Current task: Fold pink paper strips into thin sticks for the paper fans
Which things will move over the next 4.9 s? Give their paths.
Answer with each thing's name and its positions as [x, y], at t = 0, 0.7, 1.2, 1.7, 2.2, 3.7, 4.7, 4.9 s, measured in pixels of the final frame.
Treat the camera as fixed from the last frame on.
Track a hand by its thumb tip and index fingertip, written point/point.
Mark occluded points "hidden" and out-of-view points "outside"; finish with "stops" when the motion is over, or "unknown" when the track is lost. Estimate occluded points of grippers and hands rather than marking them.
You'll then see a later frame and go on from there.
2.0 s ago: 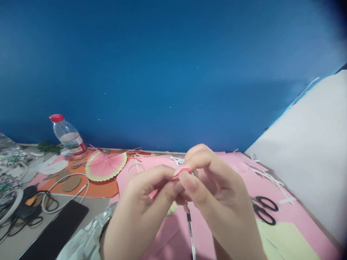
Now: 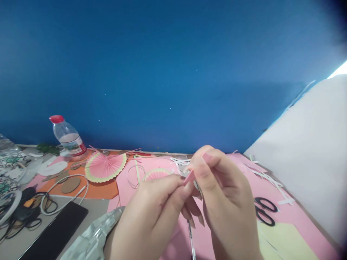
folded pink paper strip: [190, 178] [203, 154] [200, 153] [201, 154] [207, 151] [203, 143] [209, 145] [209, 145]
left hand: [188, 184]/[197, 213] [190, 184]/[196, 216] [188, 183]/[187, 214] [185, 181]/[190, 202] [186, 179]/[190, 203] [184, 174]/[187, 205] [187, 175]/[187, 204] [189, 177]/[188, 205]
right hand: [195, 160]/[198, 185] [194, 160]/[197, 185] [192, 159]/[196, 185] [193, 156]/[193, 183] [198, 156]/[200, 179] [187, 162]/[190, 181] [191, 161]/[188, 179] [191, 159]/[189, 181]

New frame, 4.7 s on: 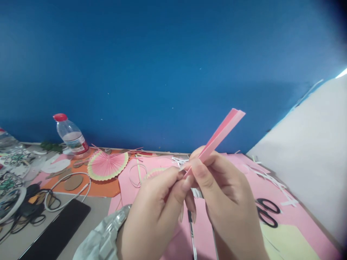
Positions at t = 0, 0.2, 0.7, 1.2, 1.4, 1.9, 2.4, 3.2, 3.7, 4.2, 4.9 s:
folded pink paper strip: [213, 144] [213, 144] [216, 139] [212, 134] [213, 136] [211, 130] [221, 128] [219, 122] [224, 119] [234, 118] [239, 104]
left hand: [189, 175]/[189, 203] [192, 177]/[191, 205] [187, 176]/[192, 204] [189, 174]/[192, 204] [187, 176]/[190, 207] [188, 175]/[193, 205] [190, 177]/[195, 205] [188, 175]/[195, 199] [187, 175]/[193, 202] [184, 175]/[191, 198] [184, 176]/[191, 195]
right hand: [194, 160]/[190, 179] [194, 158]/[192, 180] [195, 158]/[197, 179] [194, 160]/[198, 182] [190, 162]/[195, 183] [194, 160]/[196, 182] [195, 159]/[196, 179] [190, 160]/[196, 181] [191, 164]/[198, 184] [191, 161]/[194, 182] [189, 162]/[195, 179]

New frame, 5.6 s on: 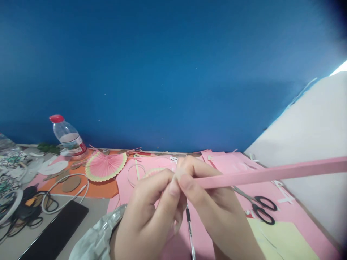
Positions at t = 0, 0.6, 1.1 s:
folded pink paper strip: [258, 176] [225, 180] [195, 216]
left hand: [179, 176]/[177, 213] [163, 171]/[158, 211] [156, 183]/[153, 220]
right hand: [179, 170]/[188, 201] [222, 152]/[240, 189] [171, 192]/[192, 223]

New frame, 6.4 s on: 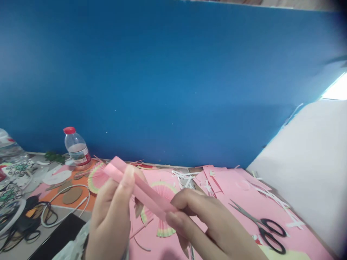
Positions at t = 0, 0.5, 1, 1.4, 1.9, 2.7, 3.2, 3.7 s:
folded pink paper strip: [152, 200] [166, 199] [170, 204] [170, 200] [169, 193] [178, 197] [180, 197] [185, 204]
left hand: [134, 167]/[137, 199] [123, 161]/[135, 168] [161, 192]/[163, 214] [170, 206]/[177, 232] [174, 200]/[171, 228] [174, 208]/[173, 238] [173, 205]/[174, 231] [168, 212]/[173, 236]
right hand: [170, 207]/[179, 231] [189, 205]/[188, 220] [178, 208]/[190, 233] [187, 208]/[187, 228] [190, 207]/[188, 230] [191, 210]/[189, 230] unknown

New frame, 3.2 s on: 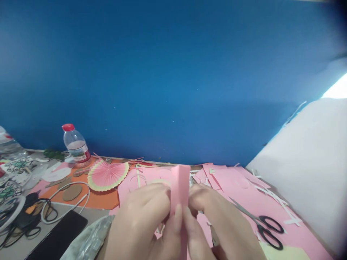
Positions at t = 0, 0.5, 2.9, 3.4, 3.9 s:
folded pink paper strip: [181, 195] [186, 202] hidden [177, 221] [179, 213]
left hand: [174, 203]/[175, 229] [169, 209]/[174, 234] unknown

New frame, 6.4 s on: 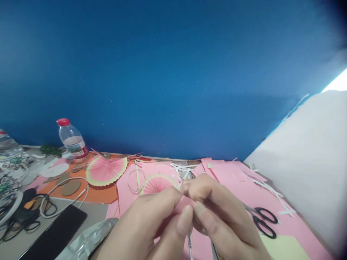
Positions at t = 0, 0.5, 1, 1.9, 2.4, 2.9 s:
folded pink paper strip: [181, 207] [185, 197] [183, 184] stops
left hand: [192, 202]/[185, 235] [195, 199]/[191, 226] [188, 184]/[183, 213] [196, 187]/[189, 210] [192, 181]/[191, 205] [191, 182]/[182, 207]
right hand: [192, 197]/[199, 221] [198, 176]/[202, 203] [194, 169]/[192, 187] [189, 164]/[193, 186] [192, 169]/[190, 187] [189, 167]/[190, 187]

